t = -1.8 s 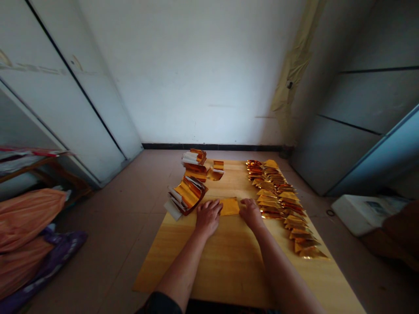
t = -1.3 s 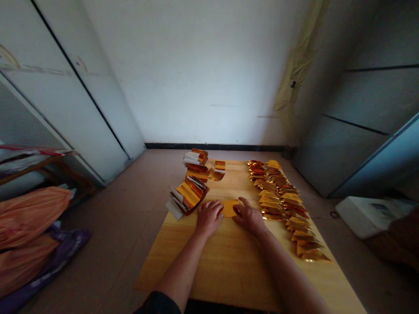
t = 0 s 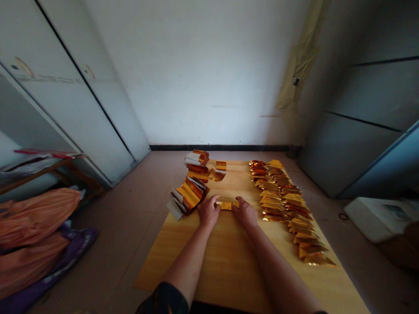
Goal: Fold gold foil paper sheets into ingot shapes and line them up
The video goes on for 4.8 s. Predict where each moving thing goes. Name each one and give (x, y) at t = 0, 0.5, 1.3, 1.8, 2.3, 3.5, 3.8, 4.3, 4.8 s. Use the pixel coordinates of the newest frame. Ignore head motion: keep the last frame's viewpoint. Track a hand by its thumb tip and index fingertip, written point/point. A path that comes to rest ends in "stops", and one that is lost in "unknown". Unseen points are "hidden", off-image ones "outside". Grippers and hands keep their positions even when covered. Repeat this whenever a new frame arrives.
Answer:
left hand: (217, 205)/(219, 197) (217, 206)/(219, 194) (223, 208)/(223, 207) (222, 208)/(223, 206) (215, 207)/(222, 204) (219, 213)/(223, 215) (219, 209)/(223, 209) (219, 208)/(224, 206) (220, 208)/(222, 209)

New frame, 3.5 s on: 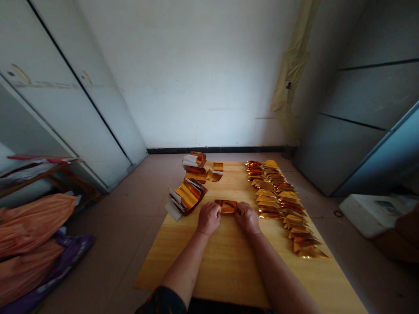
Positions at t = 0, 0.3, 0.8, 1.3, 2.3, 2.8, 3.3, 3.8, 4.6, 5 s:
left hand: (217, 213)/(220, 215) (217, 209)/(221, 209) (216, 208)/(222, 206) (218, 208)/(219, 209) (216, 208)/(217, 209) (217, 210)/(220, 212) (218, 212)/(221, 212) (217, 214)/(222, 212) (217, 215)/(221, 213) (219, 215)/(222, 205)
right hand: (239, 213)/(235, 212) (236, 211)/(233, 210) (237, 208)/(234, 209) (235, 206)/(236, 208) (235, 207)/(237, 206) (235, 205)/(234, 208) (228, 210)/(234, 206) (241, 205)/(239, 205) (236, 206)/(238, 204) (236, 208)/(237, 208)

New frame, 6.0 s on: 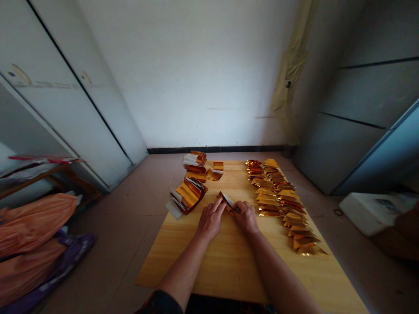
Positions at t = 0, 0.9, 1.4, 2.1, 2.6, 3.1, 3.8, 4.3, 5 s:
gold foil paper sheet: (228, 202) (226, 203) (227, 205) (226, 205) (228, 208) (228, 210) (225, 212) (225, 213) (229, 215)
left hand: (217, 214)/(227, 202) (218, 217)/(224, 215) (218, 216)/(224, 212) (215, 213)/(220, 212) (218, 220)/(226, 215) (222, 217)/(224, 218) (221, 216)/(223, 218) (222, 218)/(225, 213) (222, 218)/(228, 211)
right hand: (234, 209)/(233, 210) (237, 210)/(235, 208) (238, 210)/(234, 207) (233, 212)/(228, 211) (230, 223)/(229, 217) (235, 206)/(235, 202) (230, 214)/(227, 212) (229, 216)/(229, 214) (237, 223)/(235, 224)

